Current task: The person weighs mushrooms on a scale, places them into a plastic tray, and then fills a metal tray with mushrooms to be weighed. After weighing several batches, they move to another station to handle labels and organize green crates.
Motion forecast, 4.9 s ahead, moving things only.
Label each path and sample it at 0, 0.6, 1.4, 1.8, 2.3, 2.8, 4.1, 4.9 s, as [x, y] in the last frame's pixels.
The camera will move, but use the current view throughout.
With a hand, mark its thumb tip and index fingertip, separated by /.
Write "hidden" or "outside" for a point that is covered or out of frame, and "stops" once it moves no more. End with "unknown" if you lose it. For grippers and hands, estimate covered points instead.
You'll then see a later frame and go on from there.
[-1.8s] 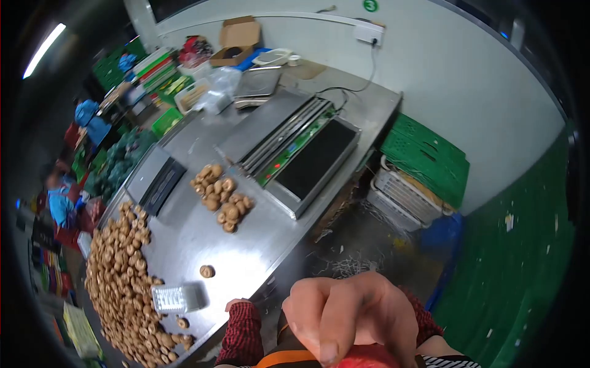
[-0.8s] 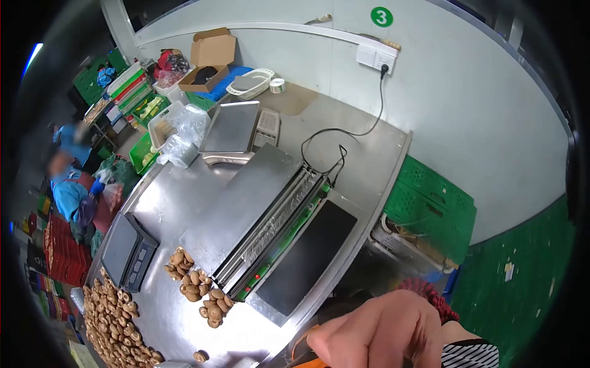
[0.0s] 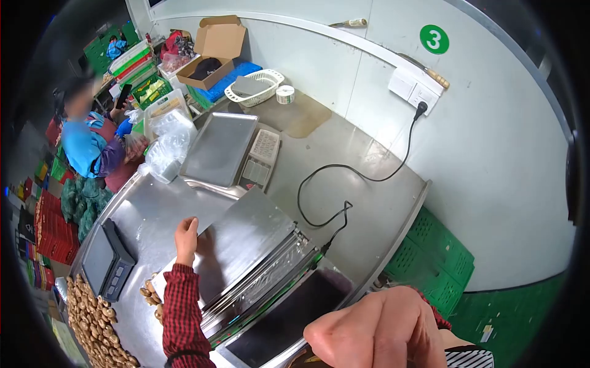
beige digital scale with steel pan: [230, 154] [233, 155] [229, 152] [228, 140] [234, 143] [211, 162] outside [128, 358]
bitten red fruit: hidden hidden [321, 130] [338, 144] [363, 168] [396, 191] outside [172, 364]
left hand: [192, 220]/[193, 218] [238, 186]/[241, 192] [215, 166]/[222, 168] [218, 148]/[225, 149] [219, 143]/[223, 144] [173, 196]/[185, 191] outside outside/[124, 367]
right hand: outside [379, 160]/[330, 142] [344, 122]/[300, 139] [353, 141]/[327, 145] [374, 166]/[356, 168] [402, 193]/[383, 185] outside [174, 366]/[172, 361]

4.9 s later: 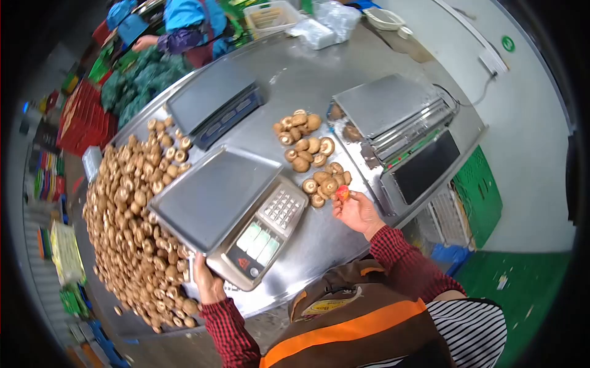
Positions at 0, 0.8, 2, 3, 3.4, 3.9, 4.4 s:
beige digital scale with steel pan: [230, 213] [215, 202] [238, 196] [225, 213] [224, 223] stops
bitten red fruit: [342, 193] [265, 269] [338, 213] [331, 235] [282, 302] outside outside
left hand: [198, 247]/[204, 239] [179, 217]/[187, 211] [226, 237]/[234, 224] [208, 250]/[206, 244] [234, 299]/[229, 293] [312, 365]/[319, 361] outside
right hand: [351, 192]/[339, 191] [273, 265]/[263, 261] [347, 210]/[331, 210] [343, 237]/[325, 232] [288, 301]/[274, 301] outside outside

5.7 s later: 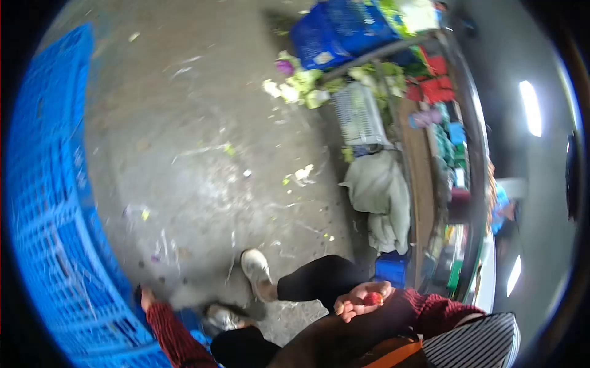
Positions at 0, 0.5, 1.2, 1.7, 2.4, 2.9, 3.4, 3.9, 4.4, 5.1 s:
bitten red fruit: [372, 299] [380, 331] [469, 298] [486, 286] [530, 239] [557, 244] [554, 251] [553, 250] [554, 240] [555, 236]
single brown mushroom: hidden [205, 303] hidden hidden [492, 193] hidden hidden hidden hidden hidden
left hand: [145, 282]/[150, 278] [210, 296]/[203, 293] [339, 332]/[326, 341] [500, 197]/[498, 200] [483, 197]/[482, 186] [437, 232]/[436, 238] [492, 218]/[488, 216] [502, 202]/[496, 193] [529, 110]/[526, 108] [521, 175]/[516, 166]
right hand: [386, 293]/[365, 307] [390, 324]/[375, 335] [470, 297]/[468, 297] [487, 289]/[485, 283] [531, 244]/[529, 235] [555, 248]/[558, 238] [552, 255]/[554, 247] [553, 255]/[553, 245] [553, 245]/[554, 235] [554, 240]/[555, 230]

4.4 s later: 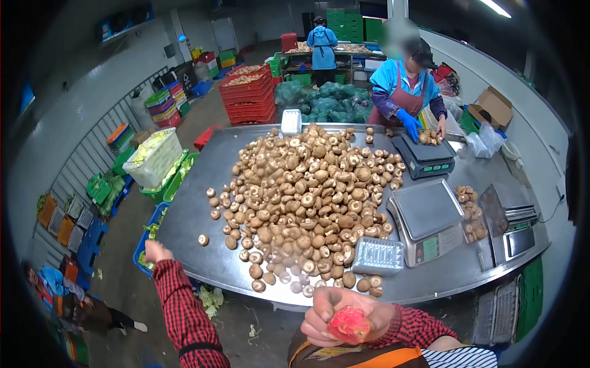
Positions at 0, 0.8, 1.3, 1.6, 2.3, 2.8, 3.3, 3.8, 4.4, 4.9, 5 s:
bitten red fruit: [349, 325] [320, 331] [324, 320] [314, 321] [368, 338] hidden hidden hidden hidden hidden hidden
left hand: [149, 239]/[150, 244] [254, 203]/[249, 197] [269, 226]/[267, 218] [269, 235]/[265, 231] [313, 295]/[312, 294] [312, 293]/[312, 293] [309, 291]/[309, 293] [311, 291]/[311, 294] [398, 294]/[397, 289] [413, 260]/[397, 253] [418, 257]/[403, 251]
right hand: [383, 325]/[322, 320] [350, 330]/[294, 324] [355, 320]/[301, 311] [346, 321]/[293, 313] [389, 356]/[336, 324] [431, 350]/[406, 342] [407, 313]/[400, 322] [396, 292]/[399, 308] [449, 272]/[447, 273] [461, 222]/[461, 220] [459, 223]/[459, 223]

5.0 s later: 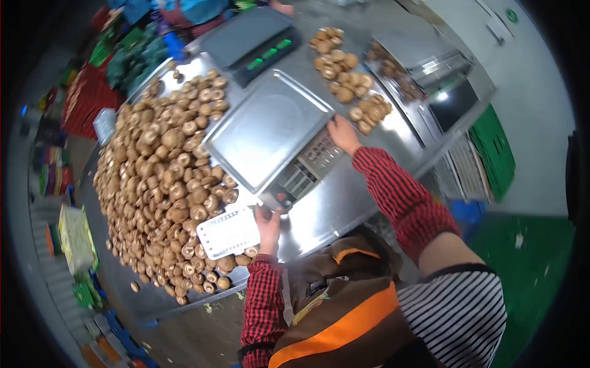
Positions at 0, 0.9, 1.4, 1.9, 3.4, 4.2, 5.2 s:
beige digital scale with steel pan: [277, 140] [279, 159] stops
stack of clear plastic trays: [230, 233] [230, 233] [229, 232] [226, 232] [256, 262] [176, 312] [148, 303]
left hand: [280, 209]/[262, 202] [267, 262]/[250, 263] [265, 265]/[245, 257] [255, 271]/[237, 261] [192, 266]/[189, 258] [172, 334]/[168, 325] [135, 307]/[137, 303]
right hand: [331, 122]/[333, 117] [283, 239]/[283, 238] [244, 228]/[251, 232] [246, 234]/[248, 232] [274, 268]/[272, 261] [166, 300]/[170, 291] [149, 304]/[152, 301]

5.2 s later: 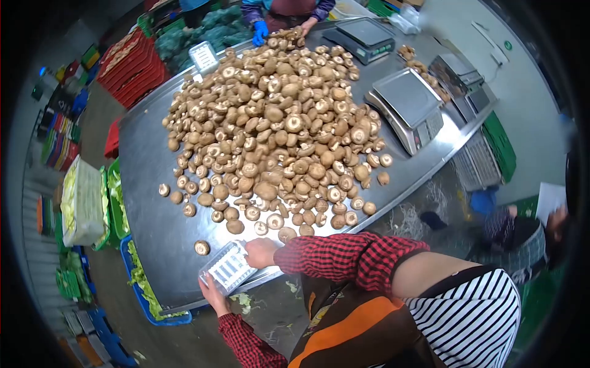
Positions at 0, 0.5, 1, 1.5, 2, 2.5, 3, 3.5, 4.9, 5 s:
single clear plastic tray: hidden hidden [327, 214] [406, 179] [383, 171] [381, 173] [371, 180] [374, 156] [421, 95] [421, 95]
handful of brown mushrooms: hidden hidden hidden [370, 165] [365, 158] [383, 165] [377, 174] [371, 158] [419, 96] [419, 96]
left hand: [207, 275]/[204, 272] [205, 277]/[197, 274] [293, 233]/[290, 230] [377, 210]/[343, 206] [378, 157]/[352, 163] [390, 166]/[374, 160] [366, 170]/[363, 170] [353, 157]/[351, 162] [415, 90]/[405, 91] [414, 90]/[404, 92]
right hand: [251, 257]/[254, 254] [255, 261]/[255, 260] [347, 193]/[344, 193] [414, 163]/[415, 164] [384, 147]/[384, 150] [391, 156]/[389, 160] [386, 164]/[381, 165] [391, 151]/[386, 151] [432, 98]/[430, 94] [436, 98]/[433, 93]

